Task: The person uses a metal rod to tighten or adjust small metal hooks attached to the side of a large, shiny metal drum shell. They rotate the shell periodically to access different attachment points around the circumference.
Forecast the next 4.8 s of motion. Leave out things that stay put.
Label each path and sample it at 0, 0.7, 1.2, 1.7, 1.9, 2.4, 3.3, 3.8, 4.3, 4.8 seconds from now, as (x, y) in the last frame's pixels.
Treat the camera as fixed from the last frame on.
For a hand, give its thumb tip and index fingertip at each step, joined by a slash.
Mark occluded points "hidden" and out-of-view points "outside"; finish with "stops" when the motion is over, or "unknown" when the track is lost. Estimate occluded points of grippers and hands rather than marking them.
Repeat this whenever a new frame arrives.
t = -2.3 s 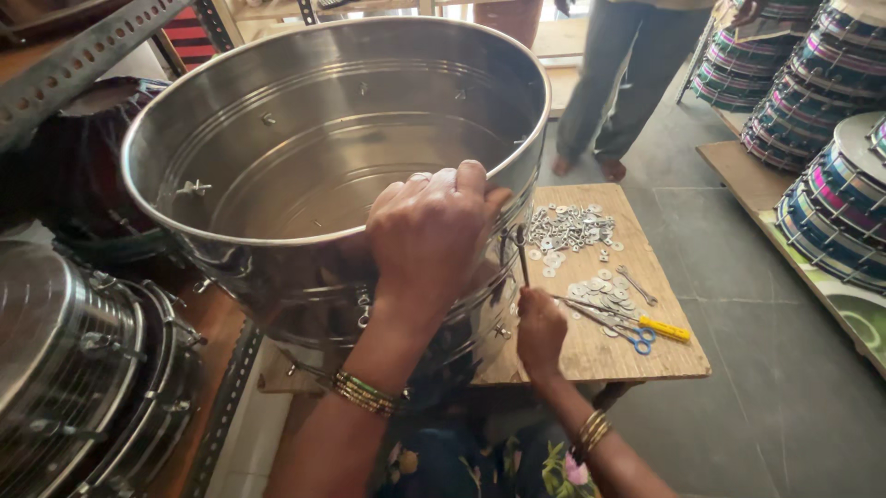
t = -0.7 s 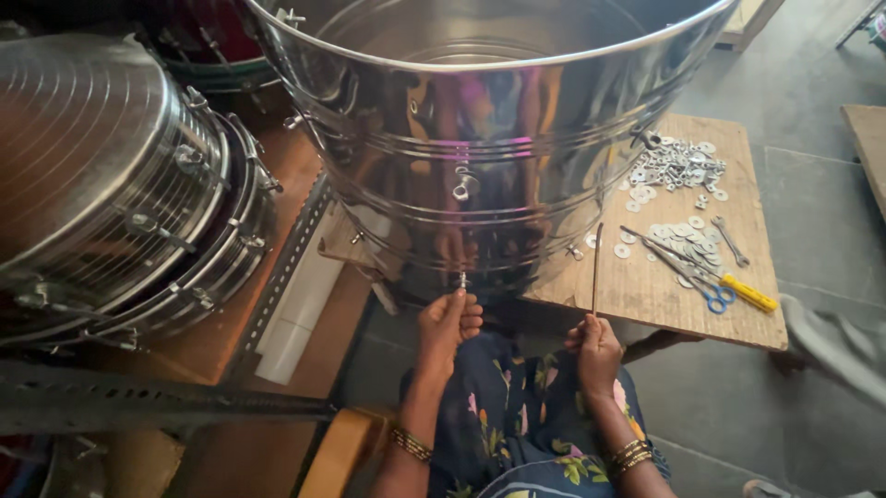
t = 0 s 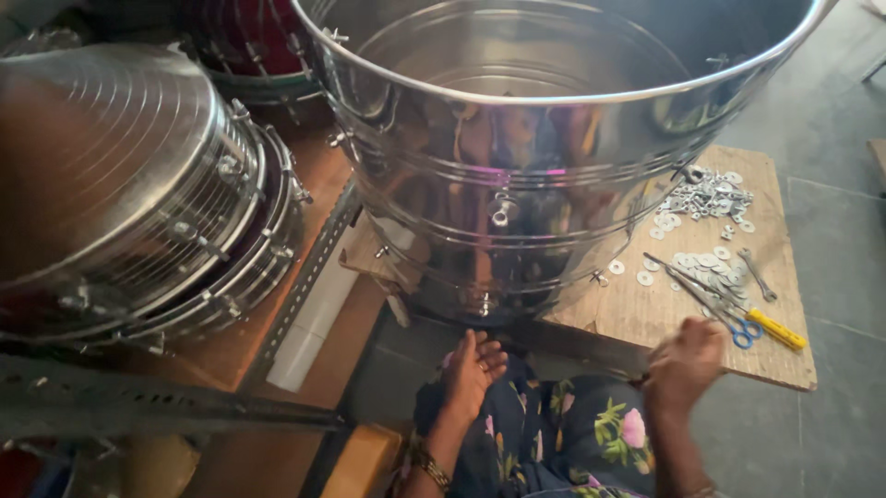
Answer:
large shiny steel drum shell: (515, 138) (497, 107) (513, 122) (570, 131) (639, 152) (736, 186) (722, 166) (508, 92) (489, 103) (505, 114)
thin metal rod: (692, 332) outside outside outside hidden hidden hidden hidden (705, 446) (637, 378)
left hand: (467, 333)/(482, 335) (434, 326)/(465, 312) (420, 328)/(460, 321) (376, 324)/(431, 297) (377, 324)/(411, 294) (409, 299)/(424, 296) (260, 318)/(344, 235) unknown
right hand: (700, 322)/(686, 332) outside/(678, 26) (779, 30)/(774, 35) outside outside outside outside (826, 150)/(795, 140) (669, 320)/(629, 311) (586, 348)/(552, 350)

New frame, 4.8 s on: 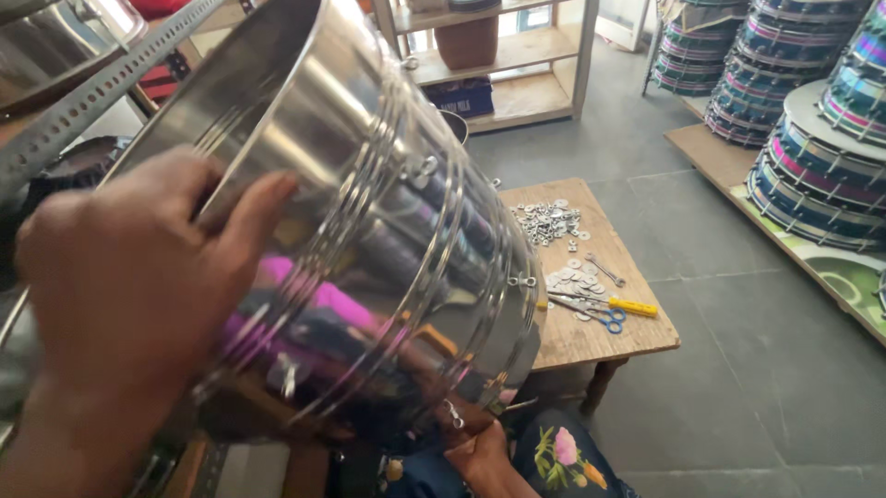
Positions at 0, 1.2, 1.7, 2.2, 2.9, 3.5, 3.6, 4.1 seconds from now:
large shiny steel drum shell: (318, 242) (264, 256) (265, 259) (241, 253) (220, 247) (226, 232) (228, 227) (237, 248)
thin metal rod: (512, 407) (508, 442) (579, 278) (562, 239) (459, 237) (500, 213) (511, 231) (464, 303)
left hand: (284, 198)/(208, 211) (386, 237)/(351, 233) (293, 272)/(233, 259) (288, 273)/(217, 272) (282, 266)/(207, 274) (279, 263)/(213, 274) (281, 261)/(214, 275) (289, 263)/(215, 277)
right hand: (461, 400)/(439, 415) (479, 443)/(456, 452) (556, 358)/(546, 360) (630, 246)/(640, 250) (522, 238)/(496, 232) (538, 180)/(528, 174) (541, 215)/(529, 209) (446, 363)/(461, 336)

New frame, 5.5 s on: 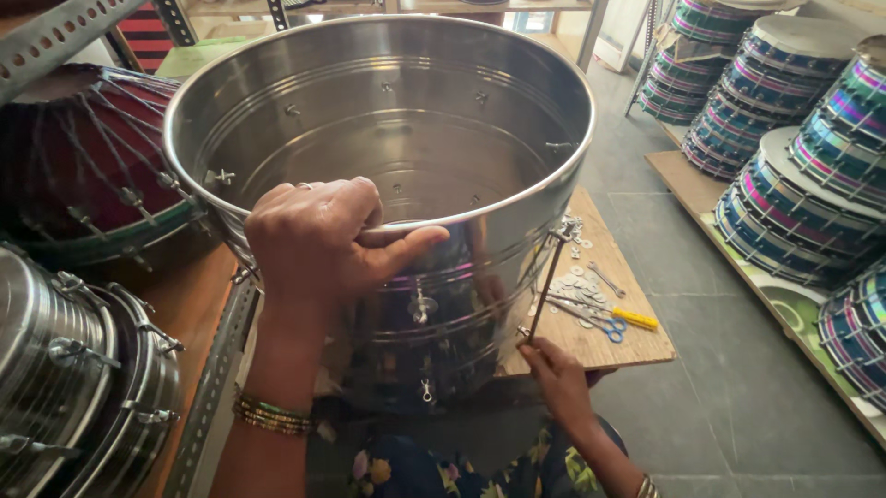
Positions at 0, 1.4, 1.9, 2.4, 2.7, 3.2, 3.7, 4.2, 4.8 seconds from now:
thin metal rod: (545, 290) (564, 258) (554, 261) (556, 269) (580, 221) (567, 240) (557, 254) (554, 266) (533, 234)
right hand: (527, 353)/(525, 349) (582, 278)/(565, 283) (512, 347)/(512, 337) (529, 335)/(537, 318) (620, 164)/(627, 165) (577, 226)/(564, 238) (513, 327)/(526, 306) (501, 348)/(506, 313) (530, 242)/(539, 225)

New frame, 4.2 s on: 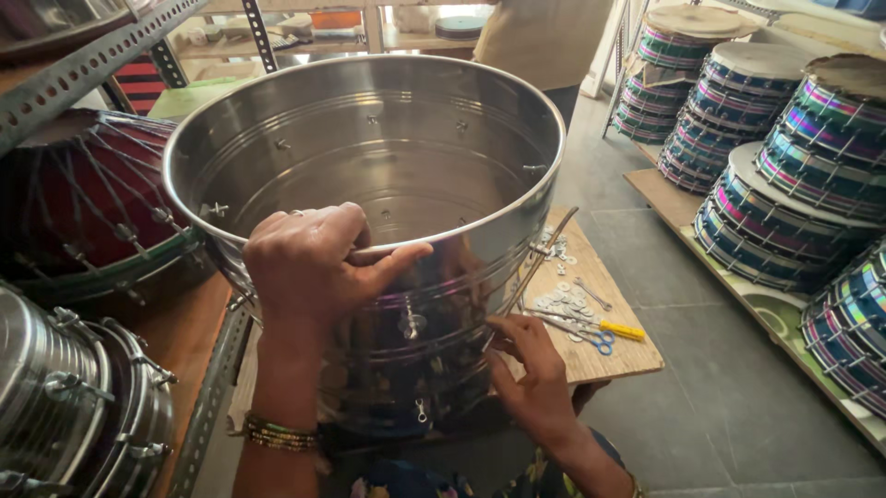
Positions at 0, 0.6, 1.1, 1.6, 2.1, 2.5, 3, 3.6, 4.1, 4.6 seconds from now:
large shiny steel drum shell: (371, 238) (371, 229) (372, 227) (383, 233) (388, 235) (394, 226) (393, 230) (391, 232) (397, 237) (411, 241)
thin metal rod: (533, 274) (509, 244) (549, 234) (574, 206) (611, 182) (599, 250) (513, 260) (462, 262) (551, 252) (479, 300)
left hand: (428, 246)/(342, 258) (425, 244)/(339, 259) (426, 246)/(338, 264) (427, 247)/(342, 264) (430, 246)/(343, 259) (488, 215)/(408, 233) (498, 219)/(423, 229) (494, 218)/(421, 234) (487, 224)/(425, 232) (380, 351)/(369, 341)
right hand: (488, 355)/(491, 320) (507, 251)/(513, 234) (566, 173)/(569, 167) (610, 132)/(614, 126) (679, 105)/(681, 103) (700, 199)/(693, 214) (550, 217)/(560, 213) (477, 210)/(493, 180) (589, 213)/(593, 209) (459, 375)/(448, 376)

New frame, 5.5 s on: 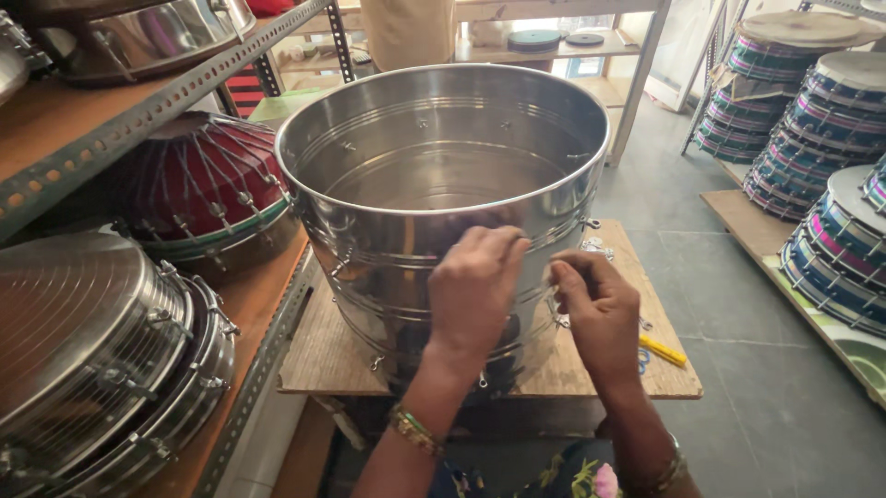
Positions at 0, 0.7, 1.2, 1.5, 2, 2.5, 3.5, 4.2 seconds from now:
thin metal rod: (543, 266) (479, 302) (444, 323) (437, 279) (493, 239) (496, 236) hidden (490, 329)
left hand: (524, 244)/(517, 238) (531, 353)/(539, 341) (463, 364)/(462, 362) (454, 331)/(448, 322) (489, 320)/(479, 303) (486, 323)/(478, 305) (498, 269)/(490, 257) (401, 224)/(384, 223)
right hand: (560, 267)/(555, 262) (488, 312)/(452, 283) (525, 288)/(509, 278) (507, 297)/(513, 286) (498, 322)/(487, 306) (504, 250)/(481, 238) (482, 353)/(488, 346) (496, 380)/(502, 374)

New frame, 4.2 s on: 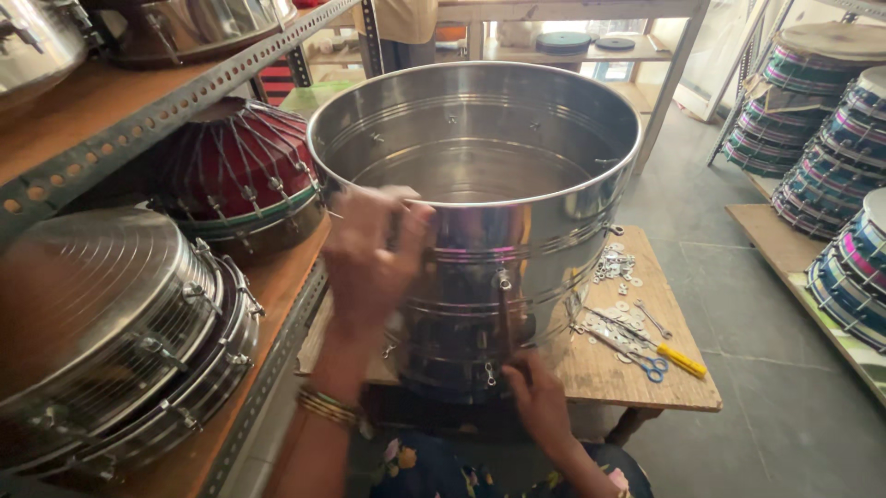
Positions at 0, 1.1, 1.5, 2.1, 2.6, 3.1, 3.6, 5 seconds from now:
large shiny steel drum shell: (468, 228) (447, 215) (442, 213) (433, 215) (426, 215) (433, 216) (436, 226) (436, 226)
thin metal rod: (504, 318) (633, 286) (664, 261) (593, 258) (543, 243) (535, 241) (495, 300) (520, 241)
left hand: (422, 206)/(406, 204) (464, 228)/(399, 200) (504, 204)/(480, 181) (434, 206)/(384, 192) (433, 209)/(383, 197) (439, 209)/(388, 196) (412, 323)/(389, 302) (462, 312)/(457, 287)
right hand: (507, 369)/(514, 363) (579, 313)/(581, 313) (599, 292)/(603, 289) (691, 263)/(679, 247) (629, 228)/(592, 213) (607, 205)/(579, 198) (507, 338)/(509, 326) (550, 216)/(553, 185)

